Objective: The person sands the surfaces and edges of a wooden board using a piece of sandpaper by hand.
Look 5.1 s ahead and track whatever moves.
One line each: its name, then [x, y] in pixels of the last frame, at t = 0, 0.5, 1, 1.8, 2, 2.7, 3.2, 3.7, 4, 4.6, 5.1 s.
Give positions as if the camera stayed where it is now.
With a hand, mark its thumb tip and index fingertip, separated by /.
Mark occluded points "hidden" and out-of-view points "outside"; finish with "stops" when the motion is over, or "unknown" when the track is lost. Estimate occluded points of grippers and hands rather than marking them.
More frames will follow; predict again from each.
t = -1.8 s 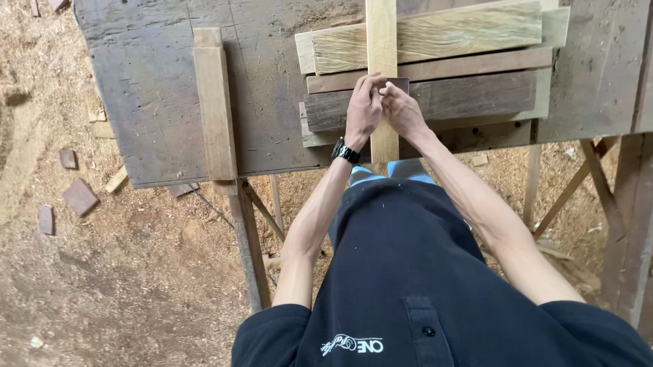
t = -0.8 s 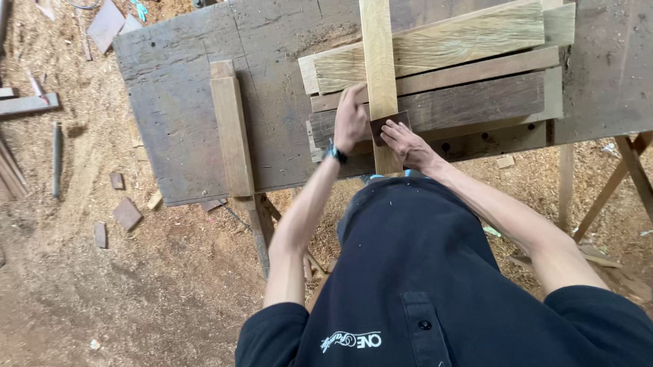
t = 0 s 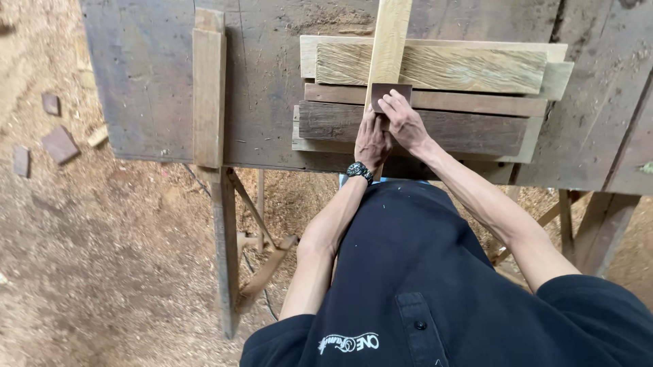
dark brown sandpaper piece: [391, 97] [388, 42] [392, 4] [400, 22] [400, 61] [398, 40] [396, 52] [395, 51] outside outside outside
left hand: [386, 131]/[381, 107] [388, 131]/[382, 101] [391, 131]/[386, 101] [402, 112]/[396, 80] [402, 109]/[394, 79] [402, 115]/[394, 82] stops
right hand: [396, 114]/[383, 101] [385, 55]/[375, 47] [396, 21]/[382, 12] [399, 40]/[388, 35] [401, 83]/[392, 69] [400, 55]/[388, 47] [399, 73]/[388, 60] [397, 72]/[385, 58] [395, 18]/[381, 3] [397, 4]/outside [395, 3]/outside

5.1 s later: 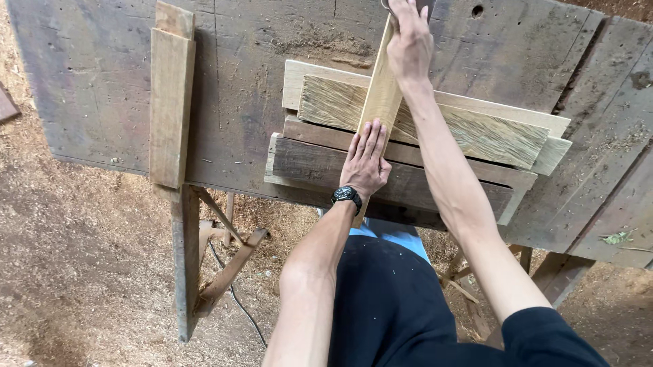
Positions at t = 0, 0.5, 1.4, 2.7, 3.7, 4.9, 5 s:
dark brown sandpaper piece: [410, 6] [396, 11] [398, 3] [403, 0] [399, 17] [395, 84] [397, 67]
right hand: [403, 20]/outside [405, 15]/[397, 9] [402, 10]/outside [407, 6]/outside [401, 49]/[384, 23] [391, 112]/[384, 86] [393, 97]/[385, 71]

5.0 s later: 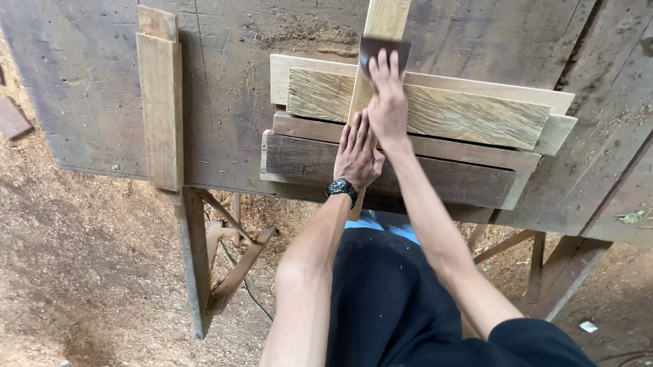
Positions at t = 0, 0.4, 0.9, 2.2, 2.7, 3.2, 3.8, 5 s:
light yellow wooden board: [364, 102] [364, 105] [366, 110] [363, 129] [362, 99] [361, 90] [360, 110] [376, 110]
dark brown sandpaper piece: [384, 56] [383, 76] [389, 60] [391, 54] [358, 69] [361, 84] [360, 88] [381, 136]
left hand: [377, 153]/[370, 117] [375, 152]/[369, 117] [374, 156]/[368, 124] [361, 188]/[360, 166] [357, 155]/[361, 129] [363, 144]/[366, 123] [367, 157]/[367, 134] [356, 181]/[365, 160]
right hand: [382, 87]/[371, 61] [383, 102]/[371, 77] [383, 73]/[378, 53] [389, 77]/[379, 54] [365, 93]/[348, 70] [365, 109]/[350, 90] [365, 107]/[350, 87] [379, 157]/[372, 135]

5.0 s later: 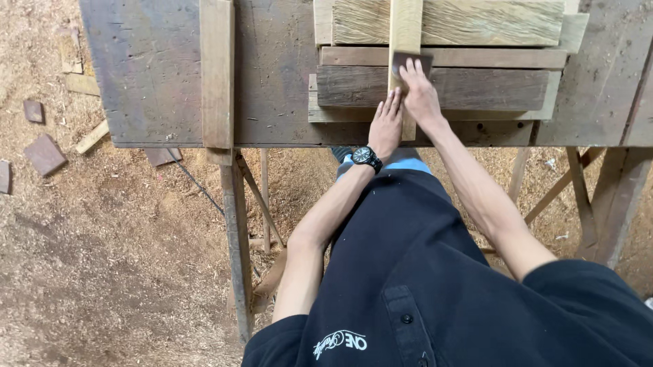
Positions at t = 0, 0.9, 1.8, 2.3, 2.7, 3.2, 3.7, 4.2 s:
light yellow wooden board: [405, 43] [398, 50] [401, 45] [399, 44] [405, 52] [402, 59] [405, 46] [411, 30]
dark brown sandpaper piece: [412, 65] [411, 26] [406, 67] [412, 2] [418, 109] [408, 93] [423, 88] [548, 83]
left hand: [395, 121]/[401, 95] [390, 123]/[396, 99] [388, 123]/[397, 98] [387, 122]/[396, 94] [388, 125]/[399, 96] [401, 144]/[398, 144] [373, 130]/[365, 129] [308, 27]/[303, 8]
right hand: [414, 87]/[404, 68] [409, 45]/[400, 31] [409, 91]/[399, 72] [409, 22]/[400, 5] [424, 130]/[411, 112] [406, 108]/[397, 95] [432, 112]/[420, 95] [547, 86]/[543, 77]

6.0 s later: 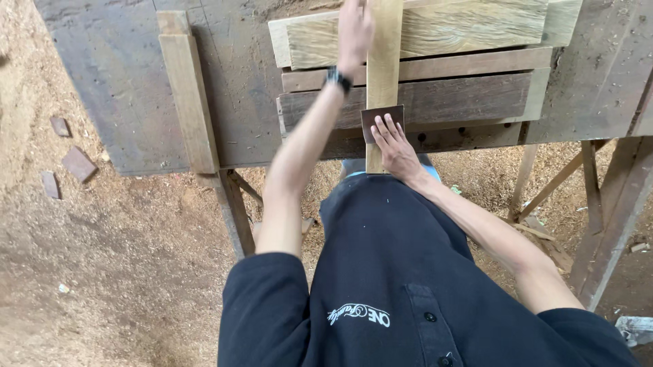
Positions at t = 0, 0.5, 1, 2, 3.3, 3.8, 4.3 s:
light yellow wooden board: hidden [378, 66] [374, 55] [372, 53] [369, 48] [375, 50] [368, 46]
dark brown sandpaper piece: [383, 122] [379, 59] [373, 11] [377, 24] outside [381, 5] outside
right hand: [384, 145]/[373, 126] [381, 78]/[370, 66] [379, 35]/[360, 17] [382, 49]/[367, 31] outside [385, 34]/[368, 8] outside

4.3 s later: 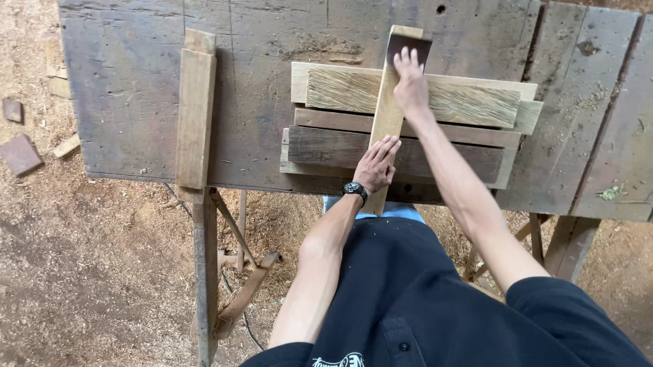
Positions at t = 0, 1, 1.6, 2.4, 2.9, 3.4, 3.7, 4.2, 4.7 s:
light yellow wooden board: [389, 116] [400, 107] stops
dark brown sandpaper piece: [408, 51] [413, 30] [394, 27] [395, 27] [397, 27] [411, 19] [419, 24] [423, 30] [408, 24]
left hand: [389, 166]/[399, 140] [402, 152]/[407, 119] [403, 149]/[408, 116] stops
right hand: [410, 76]/[398, 54] [406, 46]/[401, 36] [405, 34]/[402, 38] [409, 31]/[405, 36] [409, 27]/[405, 32] [414, 30]/[408, 29] [415, 36]/[409, 31] [417, 38]/[413, 31] [418, 28]/[416, 35]

